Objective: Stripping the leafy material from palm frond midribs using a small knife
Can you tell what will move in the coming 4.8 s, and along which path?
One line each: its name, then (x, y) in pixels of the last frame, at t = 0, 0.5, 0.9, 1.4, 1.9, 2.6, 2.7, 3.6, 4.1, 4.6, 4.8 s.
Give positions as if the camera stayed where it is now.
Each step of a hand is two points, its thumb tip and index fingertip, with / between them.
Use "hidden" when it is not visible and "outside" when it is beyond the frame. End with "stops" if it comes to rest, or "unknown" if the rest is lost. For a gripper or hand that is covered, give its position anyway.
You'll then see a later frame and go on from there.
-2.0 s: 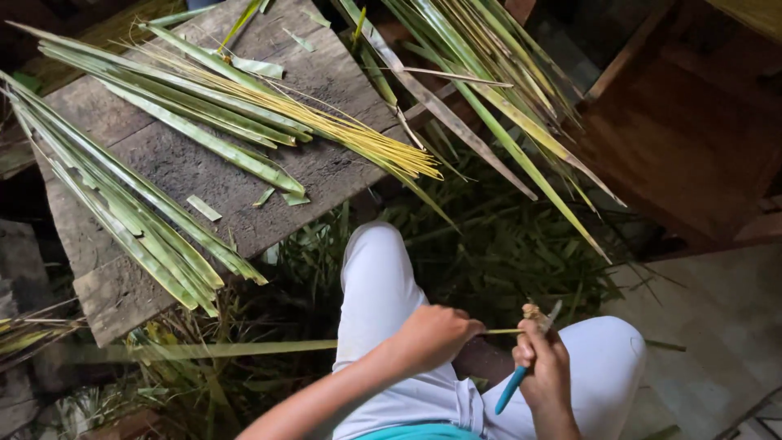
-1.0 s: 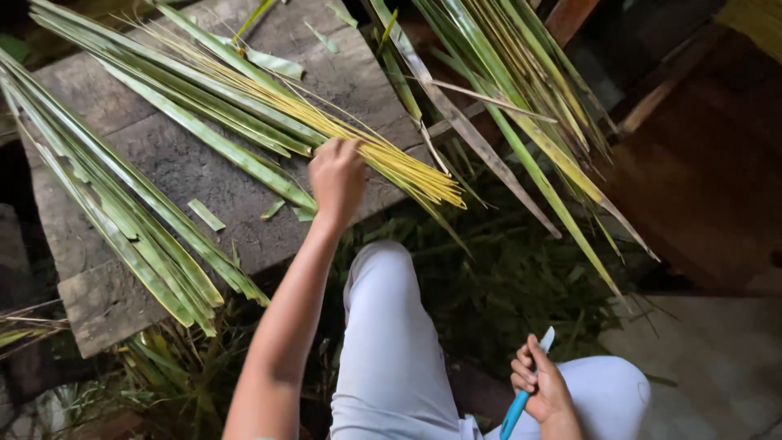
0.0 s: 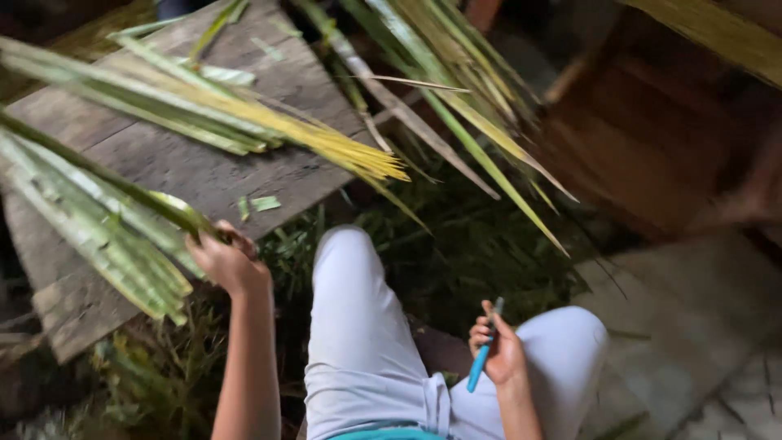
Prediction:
small knife with blue handle: (485, 346) (480, 362) (491, 359) hidden hidden (511, 391) (502, 402) (504, 395) (505, 367) (526, 339) (512, 343)
long green palm leaflet with midrib: (92, 169) (595, 243) (622, 220) (630, 232) (667, 250) (605, 218) (584, 205) (616, 224) (584, 209) (591, 231) (575, 228)
left hand: (207, 232)/(208, 222) (453, 336)/(456, 335) (452, 339)/(455, 334) (478, 334)/(476, 340) (479, 340)/(483, 350) (469, 320)/(468, 335) (470, 317)/(472, 330) (473, 328)/(468, 342) (457, 330)/(457, 345) (449, 353)/(445, 370) (447, 344)/(448, 356)
right hand: (496, 315)/(486, 303) (501, 323)/(485, 324) (511, 328)/(493, 311) (487, 344)/(482, 320) (489, 360)/(486, 323) (510, 347)/(508, 314) (499, 359)/(498, 323) (489, 350)/(482, 320) (496, 329)/(489, 332) (532, 294)/(529, 299) (515, 303)/(509, 303)

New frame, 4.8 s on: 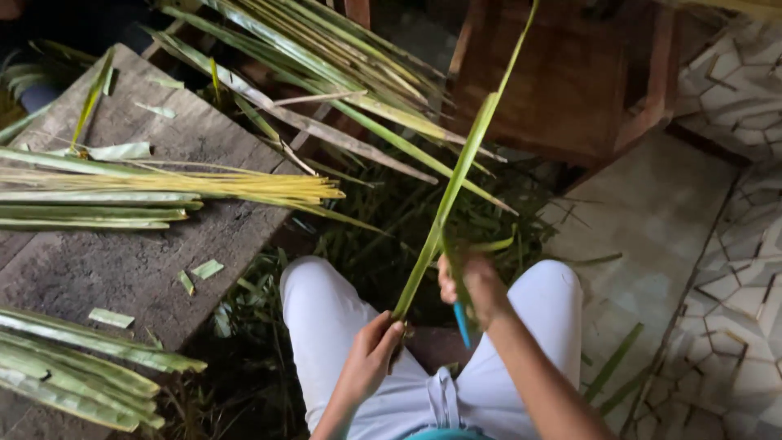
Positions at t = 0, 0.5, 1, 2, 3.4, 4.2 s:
small knife with blue handle: (458, 306) (456, 298) (433, 271) (421, 261) (431, 302) (453, 298)
long green palm leaflet with midrib: (457, 183) (437, 203) (402, 232) (388, 254) (388, 282) (411, 274)
left hand: (400, 329)/(406, 341) (402, 315)/(411, 320) (373, 330)/(381, 325) (369, 337)/(370, 326) (384, 317)/(392, 316) (384, 304)/(391, 271)
right hand: (450, 267)/(445, 269) (444, 249)/(438, 253) (425, 227)/(422, 235) (415, 223)/(404, 204) (418, 261)/(403, 244) (438, 263)/(420, 243)

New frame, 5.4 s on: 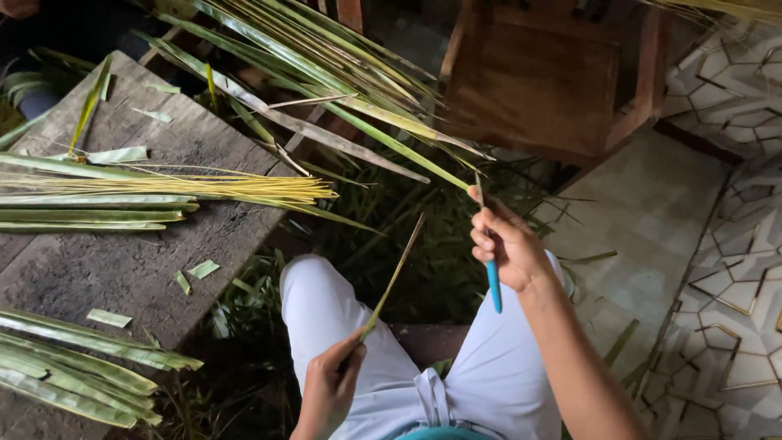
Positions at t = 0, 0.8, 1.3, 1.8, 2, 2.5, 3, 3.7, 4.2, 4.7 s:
small knife with blue handle: (487, 247) (481, 292) (503, 276) (461, 318) (466, 309) (437, 338) (474, 299) (432, 346) (484, 287) (454, 354)
long green palm leaflet with midrib: (379, 309) (390, 307) (391, 304) (427, 290) (419, 286) (442, 281) (422, 299) (418, 274) (414, 309) (423, 281)
left hand: (365, 354)/(371, 333) (371, 347)/(380, 318) (371, 343)/(380, 315) (409, 334)/(412, 309) (396, 331)/(399, 331) (409, 317)/(417, 318) (393, 332)/(398, 345) (400, 316)/(406, 309) (385, 364)/(397, 345) (397, 335)/(401, 336)
right hand: (480, 220)/(467, 197) (469, 255)/(455, 228) (501, 243)/(485, 219) (454, 283)/(436, 258) (459, 280)/(444, 252) (422, 333)/(408, 300) (473, 252)/(451, 239) (413, 320)/(401, 292) (477, 252)/(466, 230) (436, 328)/(427, 291)

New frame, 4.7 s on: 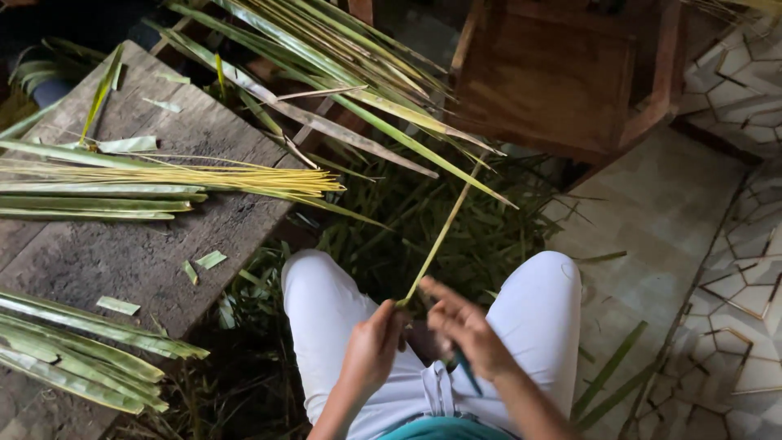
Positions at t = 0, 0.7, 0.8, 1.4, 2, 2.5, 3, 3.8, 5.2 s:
small knife with blue handle: (455, 345) (501, 293) (478, 329) (501, 279) (464, 341) (516, 283) (474, 335) (458, 355) (489, 296)
long green palm leaflet with midrib: (423, 271) (408, 287) (416, 281) (414, 302) (431, 295) (409, 284) (435, 295) (431, 285) (424, 294)
left hand: (397, 325)/(402, 326) (382, 341)/(391, 345) (394, 330)/(400, 330) (375, 358)/(381, 350) (409, 325)/(415, 340) (378, 342)/(388, 358) (401, 350)/(400, 353) (404, 337)/(409, 350) (386, 342)/(392, 363)
right hand: (436, 319)/(427, 282) (488, 256)/(472, 228) (458, 297)/(443, 262) (491, 242)/(478, 224) (453, 306)/(435, 283) (509, 247)/(495, 223) (462, 303)/(442, 282) (444, 324)/(424, 296) (475, 267)/(451, 247)

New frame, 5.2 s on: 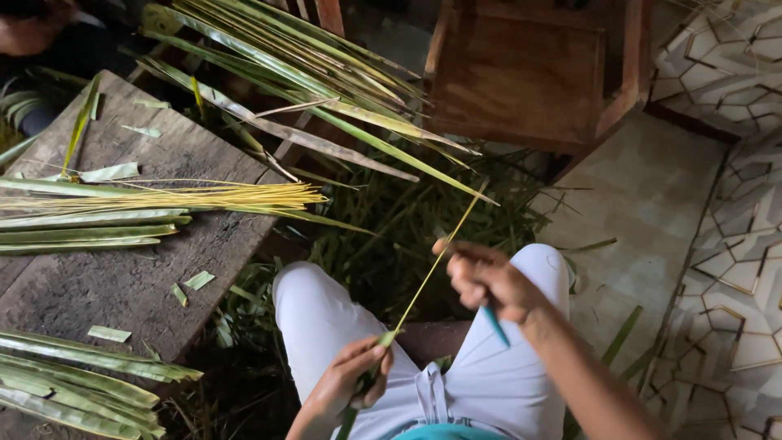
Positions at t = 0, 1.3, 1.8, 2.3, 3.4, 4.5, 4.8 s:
small knife with blue handle: (479, 296) (511, 255) (474, 313) (441, 339) (487, 264) (451, 343) (484, 308)
long green palm leaflet with midrib: (415, 297) (395, 300) (441, 275) (455, 247) (396, 252) (434, 249) (445, 268)
left hand: (380, 347)/(386, 367) (359, 365)/(363, 348) (408, 331)/(411, 313) (412, 315)/(411, 319) (372, 320)/(387, 328) (401, 324)/(404, 320) (403, 335)/(406, 338)
right hand: (464, 268)/(440, 248) (504, 224)/(487, 206) (463, 275)/(448, 252) (421, 326)/(407, 297) (468, 237)/(460, 222) (433, 315)/(420, 289) (469, 271)/(451, 254)

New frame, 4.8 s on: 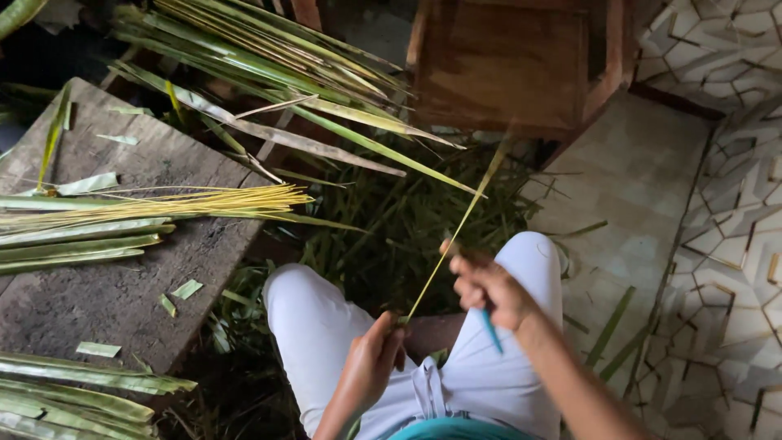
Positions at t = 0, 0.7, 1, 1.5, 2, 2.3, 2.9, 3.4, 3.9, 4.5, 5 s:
small knife with blue handle: (478, 303) (464, 338) (473, 303) (480, 320) (445, 354) (483, 302) (474, 322) (469, 328) (455, 339) (474, 303) (487, 291)
long green palm leaflet with midrib: (437, 265) (439, 269) (427, 263) (439, 268) (435, 267) (434, 275) (432, 268) (430, 273) (450, 247) (461, 247) (443, 234)
left hand: (398, 334)/(401, 337) (396, 333)/(401, 350) (386, 342)/(386, 344) (388, 339)/(393, 329) (389, 337)/(389, 332) (386, 352)/(391, 350) (391, 343)/(397, 357) (384, 357)/(393, 368) (400, 329)/(406, 318) (425, 340)/(424, 316) (413, 329)/(416, 337)
right hand: (462, 267)/(443, 250) (443, 312)/(422, 294) (456, 269)/(438, 248) (460, 281)/(442, 263) (427, 320)/(411, 296) (467, 266)/(448, 251) (453, 287)/(431, 270) (452, 292)/(429, 274) (438, 303)/(421, 275) (467, 271)/(449, 254) (478, 269)/(459, 243)

